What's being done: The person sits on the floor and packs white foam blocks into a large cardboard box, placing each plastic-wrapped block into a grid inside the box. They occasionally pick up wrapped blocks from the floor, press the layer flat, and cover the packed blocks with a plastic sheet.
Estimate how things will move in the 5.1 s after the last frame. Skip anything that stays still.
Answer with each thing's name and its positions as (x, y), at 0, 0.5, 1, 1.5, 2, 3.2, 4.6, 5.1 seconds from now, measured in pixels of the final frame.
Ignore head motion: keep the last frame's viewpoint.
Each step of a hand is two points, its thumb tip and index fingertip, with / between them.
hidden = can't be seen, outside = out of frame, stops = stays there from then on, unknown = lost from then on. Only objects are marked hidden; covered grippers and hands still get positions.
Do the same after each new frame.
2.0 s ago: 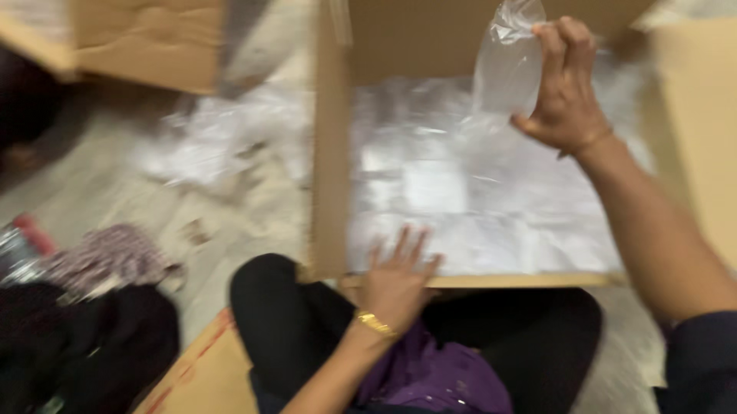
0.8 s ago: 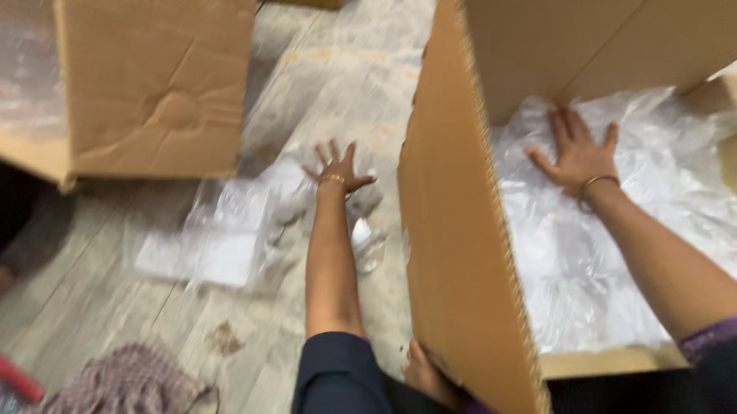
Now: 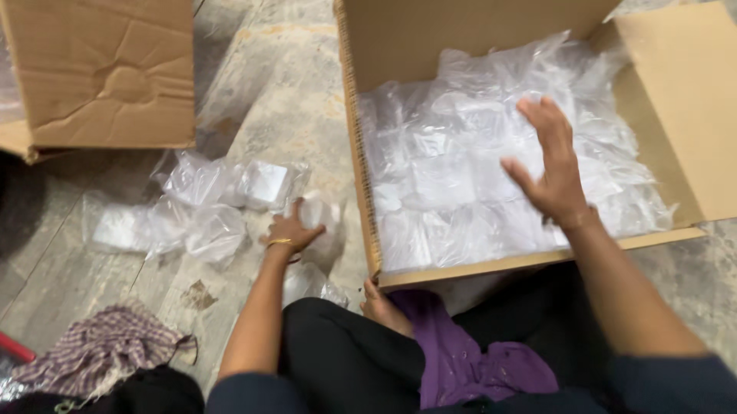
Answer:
plastic-wrapped foam block: (316, 219) (382, 361) (425, 158) (417, 190) stops
plastic-wrapped foam block: (309, 285) (309, 285) (308, 283) (311, 295) (446, 363) (410, 146) stops
plastic-wrapped foam block: (214, 232) (214, 232) (214, 232) (214, 232) (214, 232) (247, 257) (460, 100) (431, 92)
plastic-wrapped foam block: (267, 184) (267, 184) (267, 184) (267, 184) (267, 184) (267, 184) (291, 212) (545, 367)
left hand: (325, 228)/(299, 193) (371, 400)/(376, 308) (298, 265)/(288, 260) (235, 302)/(253, 298) (444, 344)/(462, 336) (211, 246)/(219, 248) (314, 214)/(280, 174) outside/(464, 269)
right hand: (499, 169)/(520, 113) (417, 398)/(397, 346) (401, 199)/(378, 153) (426, 342)/(398, 222) (493, 359)/(436, 300) (429, 158)/(421, 117) (425, 122)/(421, 85) (551, 373)/(560, 265)

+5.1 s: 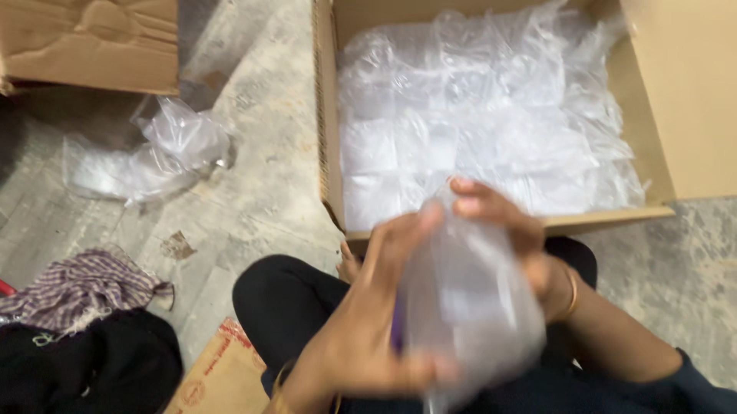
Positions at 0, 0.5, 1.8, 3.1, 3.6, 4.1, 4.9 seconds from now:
plastic-wrapped foam block: (466, 301) (490, 259) (479, 253) (370, 78) (405, 96) (380, 85) hidden
plastic-wrapped foam block: (188, 136) (188, 136) (188, 136) (188, 136) (190, 138) (202, 149) (366, 20)
left hand: (444, 366)/(411, 215) (469, 290)/(453, 178) (468, 291)/(445, 168) (342, 283)/(354, 250) (194, 128)/(157, 95) (232, 177)/(193, 123) (317, 92)/(325, 66)
right hand: (484, 318)/(495, 210) (475, 297)/(537, 203) (456, 283)/(521, 204) (365, 94)/(362, 77) (380, 116)/(373, 96) (361, 108)/(358, 70) (387, 25)/outside

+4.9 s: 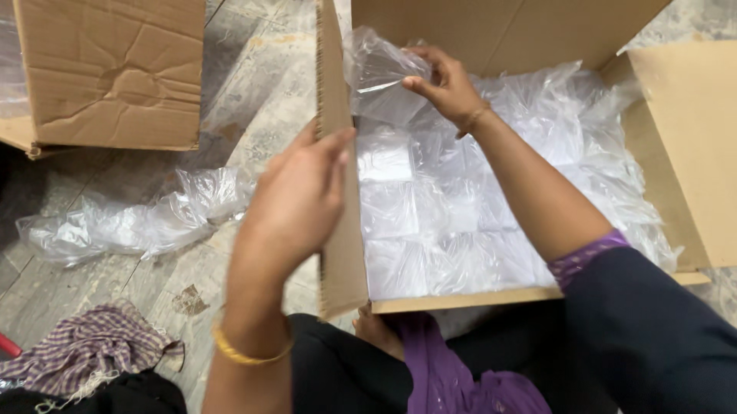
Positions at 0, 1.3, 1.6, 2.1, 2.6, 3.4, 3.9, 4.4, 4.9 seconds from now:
large open cardboard box: (507, 161) (511, 170) (489, 174) (505, 176) (500, 171) stops
plastic-wrapped foam block: (386, 80) (383, 113) stops
plastic-wrapped foam block: (213, 193) (213, 193) (213, 193) (279, 215) (419, 262) (395, 268) (402, 271) (400, 262) (401, 272)
plastic-wrapped foam block: (170, 221) (170, 221) (170, 221) (170, 221) (170, 221) (229, 217) (265, 214) (321, 208) (420, 198)
left hand: (343, 159)/(350, 132) (361, 227)/(365, 222) (286, 188)/(285, 189) (293, 215)/(251, 191) (399, 296)/(417, 240) (249, 201)/(217, 183) (334, 208)/(320, 168) (262, 262)/(234, 220) (398, 232)/(435, 169)
right hand: (405, 84)/(409, 53) (364, 147)/(366, 106) (345, 218)/(338, 173) (346, 215)/(344, 199) (409, 158)/(381, 143) (394, 257)/(388, 230) (393, 252)/(388, 226) (384, 246)/(380, 216) (458, 137)/(422, 128)

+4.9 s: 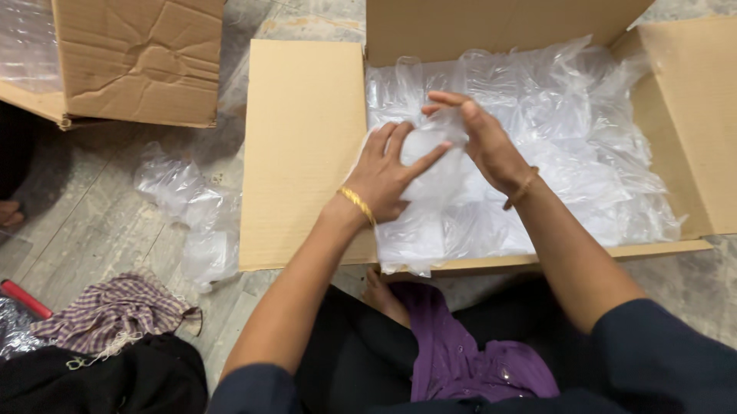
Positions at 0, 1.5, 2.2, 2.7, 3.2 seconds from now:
plastic-wrapped foam block: (428, 167) (399, 177) stops
plastic-wrapped foam block: (213, 255) (399, 102) (413, 138) (416, 139) (402, 123)
plastic-wrapped foam block: (205, 207) (205, 207) (205, 207) (226, 205) (378, 45)
left hand: (407, 206)/(444, 142) (407, 133)/(432, 90) (210, 165)/(202, 147) (262, 218)/(215, 180) (359, 96)/(338, 22)
right hand: (467, 110)/(432, 103) (459, 103)/(460, 75) (393, 138)/(408, 95) (392, 141)/(407, 96) (433, 101)/(432, 85)

